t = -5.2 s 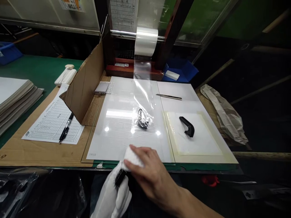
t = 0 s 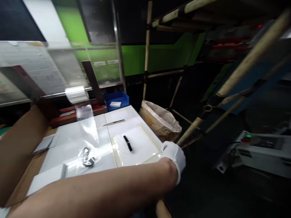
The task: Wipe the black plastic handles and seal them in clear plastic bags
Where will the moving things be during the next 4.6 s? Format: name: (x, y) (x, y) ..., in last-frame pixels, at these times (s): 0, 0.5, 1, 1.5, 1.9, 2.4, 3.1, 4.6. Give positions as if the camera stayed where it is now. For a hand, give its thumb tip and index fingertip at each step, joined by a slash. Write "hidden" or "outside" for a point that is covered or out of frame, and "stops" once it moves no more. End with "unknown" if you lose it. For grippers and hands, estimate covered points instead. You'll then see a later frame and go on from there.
black plastic handle: hidden (105, 191) (60, 171) (87, 146) (81, 145) (81, 145) (86, 157) (84, 155)
black plastic handle: (87, 159) (87, 159) (87, 159) (87, 159) (87, 159) (81, 178) (80, 178) (85, 180)
clear plastic film: (88, 136) (88, 136) (88, 136) (88, 136) (86, 142) (83, 158) (85, 158) (87, 154)
left hand: (177, 158)/(185, 161) (102, 168)/(118, 167) (74, 184)/(87, 180) (75, 177)/(77, 169) (75, 171)/(77, 172) (72, 186)/(69, 194) (81, 154)/(86, 153) (80, 172)/(89, 164)

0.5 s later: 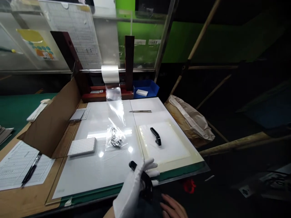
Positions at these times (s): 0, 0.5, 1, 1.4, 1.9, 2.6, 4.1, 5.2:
black plastic handle: (145, 179) (109, 147) (116, 126) (114, 125) (114, 125) (115, 137) stops
black plastic handle: (115, 139) (115, 139) (115, 139) (115, 139) (112, 155) (112, 155) (115, 158) (113, 157)
clear plastic film: (116, 118) (116, 118) (116, 118) (115, 123) (114, 137) (115, 138) (116, 134) (118, 145)
slim metal knife: (141, 111) (141, 111) (141, 111) (141, 111) (141, 111) (141, 111) (137, 113) (114, 111)
left hand: (142, 155)/(153, 159) (116, 162)/(124, 161) (107, 152)/(108, 145) (107, 146)/(107, 147) (106, 159)/(104, 166) (111, 133)/(115, 133) (112, 149)/(119, 145) (110, 123)/(110, 106)

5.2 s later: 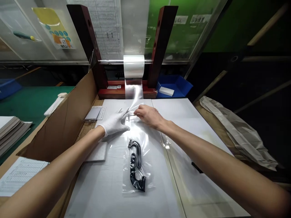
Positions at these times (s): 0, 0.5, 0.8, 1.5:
clear plastic film: (137, 154) (136, 152) (136, 152) (137, 170)
slim metal knife: (135, 113) (161, 114) (169, 120) (169, 120)
left hand: (130, 128)/(130, 106) (129, 128)/(127, 108) (130, 128)/(127, 109) (132, 160)/(139, 155)
right hand: (138, 114)/(135, 114) (162, 115)/(159, 113) (137, 120)/(141, 122) (150, 162)/(145, 159)

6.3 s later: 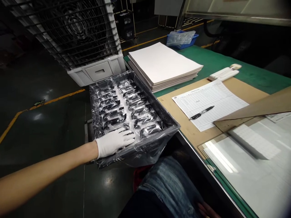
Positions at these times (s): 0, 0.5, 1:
clear plastic film: (129, 138) (128, 141) (119, 142)
left hand: (122, 143)/(136, 143) (126, 148)/(135, 141) (103, 120)/(107, 116)

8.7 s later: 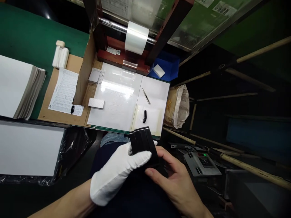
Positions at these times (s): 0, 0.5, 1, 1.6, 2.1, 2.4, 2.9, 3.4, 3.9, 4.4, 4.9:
bunch of black plastic handles: (144, 144) (145, 149) (115, 141) (122, 140) (128, 144) (139, 143) (141, 140) (142, 141) (133, 143) (126, 140) (129, 138)
left hand: (154, 152)/(158, 142) (154, 157)/(157, 144) (128, 144)/(131, 136) (129, 144)/(133, 130) (133, 150)/(138, 136) (129, 148)/(135, 138) (130, 140)/(136, 135) (133, 138)/(138, 136) (136, 147)/(141, 135) (134, 145)/(138, 135) (136, 138)/(137, 130)
right hand: (146, 167)/(145, 154) (148, 175)/(147, 164) (126, 121)/(128, 121) (126, 161)/(126, 147) (133, 165)/(130, 155) (157, 149)/(144, 150) (158, 149)/(144, 147) (160, 149)/(146, 146) (134, 168)/(134, 156) (129, 162)/(134, 142) (135, 152)/(138, 139)

